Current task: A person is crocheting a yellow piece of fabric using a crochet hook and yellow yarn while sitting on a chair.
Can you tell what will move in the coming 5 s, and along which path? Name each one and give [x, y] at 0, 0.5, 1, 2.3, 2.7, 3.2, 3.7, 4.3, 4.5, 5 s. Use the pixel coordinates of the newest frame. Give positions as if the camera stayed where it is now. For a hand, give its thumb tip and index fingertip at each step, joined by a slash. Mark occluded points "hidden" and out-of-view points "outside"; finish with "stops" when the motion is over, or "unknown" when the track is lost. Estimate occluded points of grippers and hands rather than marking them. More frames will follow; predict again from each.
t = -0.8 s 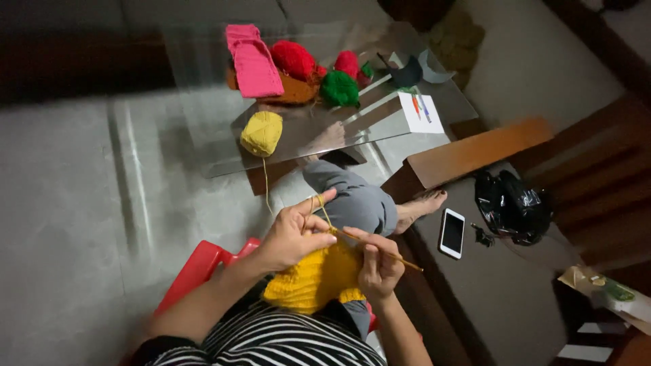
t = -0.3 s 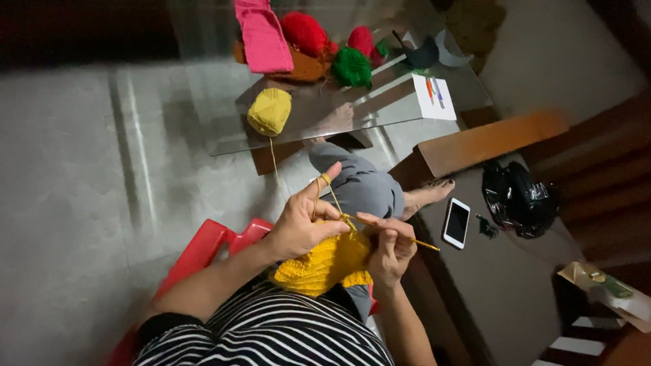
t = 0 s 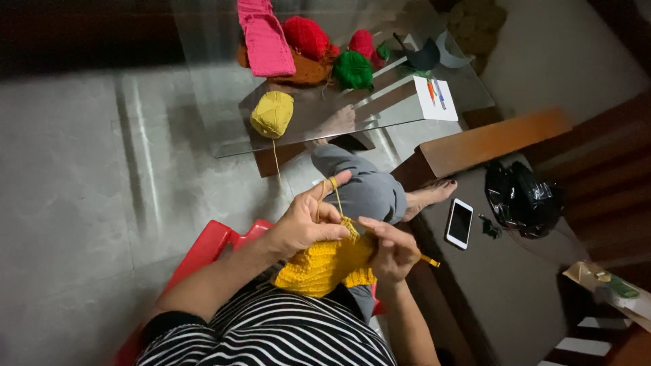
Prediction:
gold crochet hook: [395, 244] [384, 246] [389, 246] [387, 260] [387, 260] [394, 251] [400, 232] [394, 227] [394, 230] [363, 252]
left hand: [350, 239]/[347, 175] [351, 240]/[344, 174] [347, 225]/[341, 171] [345, 232]/[351, 186] [349, 234]/[351, 180] [343, 228]/[352, 185] [349, 241]/[354, 190] [347, 235]/[353, 191] [341, 235]/[352, 191] [338, 223]/[342, 181]
right hand: [386, 239]/[374, 229] [379, 244]/[367, 235] [383, 239]/[374, 231] [374, 252]/[363, 249] [364, 247]/[361, 242] [393, 252]/[381, 243] [398, 228]/[383, 221] [405, 222]/[389, 219] [403, 228]/[386, 225] [352, 247]/[348, 223]

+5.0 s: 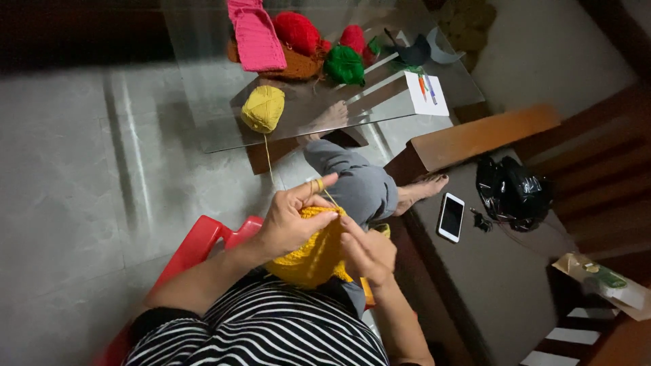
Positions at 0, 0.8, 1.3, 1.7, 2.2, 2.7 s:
yellow crocheted fabric: [310, 255] [319, 258] [324, 255] [319, 266] [320, 258] [316, 257]
gold crochet hook: [358, 244] [391, 243] [395, 226] [366, 250] [388, 244] [390, 229]
left hand: [332, 216]/[336, 174] [337, 224]/[346, 196] [336, 252]/[355, 196] [346, 239]/[344, 181] [342, 226]/[344, 178] [335, 219]/[348, 202]
right hand: [346, 239]/[342, 216] [393, 241]/[376, 237] [393, 224]/[379, 220] [348, 232]/[343, 224] [380, 237]/[369, 226] [395, 230]/[382, 228]

